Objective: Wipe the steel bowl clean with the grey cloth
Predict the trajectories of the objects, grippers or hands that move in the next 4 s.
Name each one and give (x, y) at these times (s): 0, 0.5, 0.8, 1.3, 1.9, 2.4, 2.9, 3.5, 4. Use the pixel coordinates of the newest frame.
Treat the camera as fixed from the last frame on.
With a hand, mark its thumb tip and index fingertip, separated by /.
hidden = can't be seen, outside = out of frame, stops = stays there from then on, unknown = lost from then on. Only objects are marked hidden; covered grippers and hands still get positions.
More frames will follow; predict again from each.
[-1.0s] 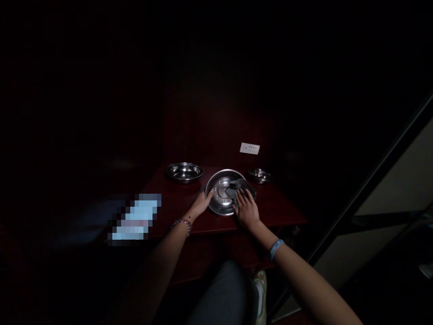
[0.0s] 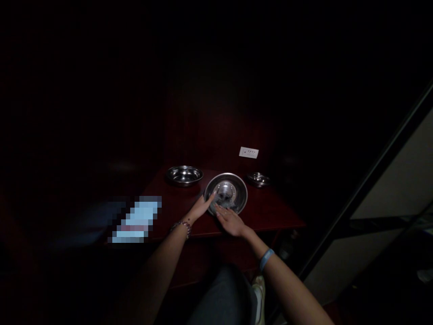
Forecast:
grey cloth: (221, 207) (242, 200) (237, 206) (229, 208) (233, 206) (228, 181) (241, 198) (218, 206) (224, 202)
left hand: (216, 193)/(216, 190) (215, 192)/(217, 189) (214, 191)/(216, 187) (220, 198)/(217, 189) (214, 190)/(214, 189) (215, 190)/(215, 190) (216, 191)/(216, 189) (219, 195)/(216, 194) (209, 188)/(213, 190)
right hand: (217, 214)/(213, 206) (231, 215)/(231, 206) (223, 218)/(225, 209) (213, 212)/(218, 205) (225, 219)/(222, 210) (234, 193)/(222, 187) (231, 214)/(230, 204) (211, 211)/(207, 205) (234, 202)/(222, 200)

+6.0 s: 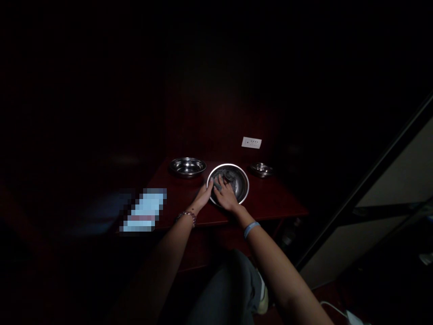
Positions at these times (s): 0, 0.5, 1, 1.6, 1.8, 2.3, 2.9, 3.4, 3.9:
grey cloth: (224, 181) (224, 197) (223, 183) (232, 197) (243, 188) (226, 197) (237, 193) (235, 177) (227, 187)
right hand: (214, 189)/(215, 179) (221, 205)/(221, 203) (213, 192)/(212, 181) (229, 206)/(231, 205) (235, 202)/(235, 192) (216, 205)/(216, 197) (233, 205)/(228, 199) (235, 189)/(228, 181) (222, 198)/(218, 189)

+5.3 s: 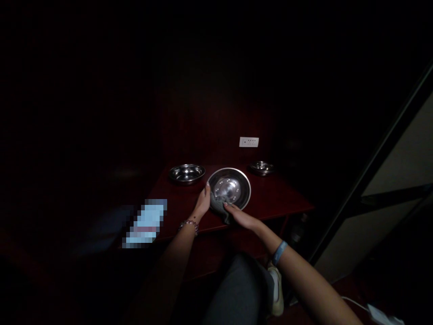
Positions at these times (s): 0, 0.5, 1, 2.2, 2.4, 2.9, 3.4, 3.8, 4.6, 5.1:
large round steel bowl: (229, 190) (227, 189) (224, 186) (226, 185) (224, 184) (231, 177) (226, 176) (225, 175) (240, 174) (225, 182)
grey cloth: (219, 207) (270, 192) (246, 192) (241, 195) (240, 192) (231, 193) (228, 195) (229, 195) (251, 190) (241, 183)
left hand: (208, 183)/(214, 183) (207, 183)/(211, 183) (204, 182)/(208, 181) (205, 182)/(209, 179) (212, 184)/(209, 176) (226, 196)/(226, 193) unknown
right hand: (223, 203)/(219, 205) (282, 191)/(273, 187) (262, 187)/(239, 186) (234, 189)/(233, 192) (233, 188)/(233, 190) (231, 186)/(228, 185) (228, 188)/(227, 184) (230, 189)/(228, 186) (244, 188)/(243, 185) (240, 195)/(243, 180)

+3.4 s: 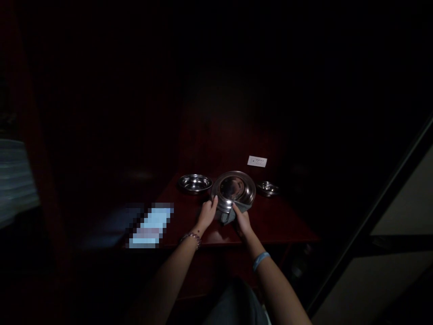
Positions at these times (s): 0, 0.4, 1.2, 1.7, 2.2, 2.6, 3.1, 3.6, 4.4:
large round steel bowl: (233, 191) (233, 191) (247, 191) (231, 197) (229, 200) (229, 201) (229, 204) (223, 209) (228, 213)
grey cloth: (233, 211) (233, 212) (256, 209) (247, 201) (244, 202) (243, 202) (242, 206) (240, 216) (232, 211)
right hand: (234, 204)/(233, 200) (236, 205)/(234, 202) (249, 206)/(248, 203) (244, 213)/(249, 198) (243, 213)/(246, 196) (242, 212)/(245, 197) (243, 216)/(246, 199) (245, 228)/(242, 210) (224, 230)/(218, 216)

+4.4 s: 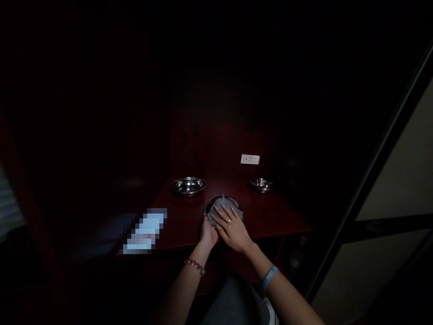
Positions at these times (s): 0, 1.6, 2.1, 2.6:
grey cloth: (225, 210) (227, 204) (235, 212) (215, 207)
right hand: (218, 229)/(211, 216) (229, 200)/(225, 198) (238, 212)/(236, 201) (211, 220)/(206, 210)

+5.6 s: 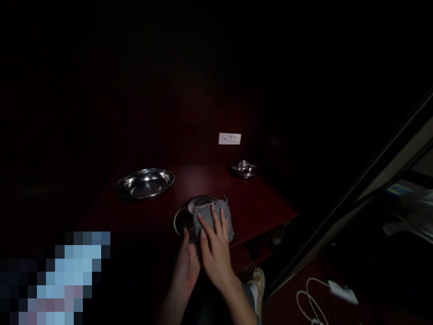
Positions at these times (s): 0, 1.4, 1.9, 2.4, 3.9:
large round steel bowl: (200, 218) (203, 221) (203, 221) (202, 217) (205, 228)
grey cloth: (214, 218) (225, 211) (208, 220) (190, 214) (226, 224)
right hand: (202, 234)/(198, 217) (224, 216)/(226, 201) (196, 242)/(190, 221) (181, 228)/(175, 221) (222, 230)/(220, 213)

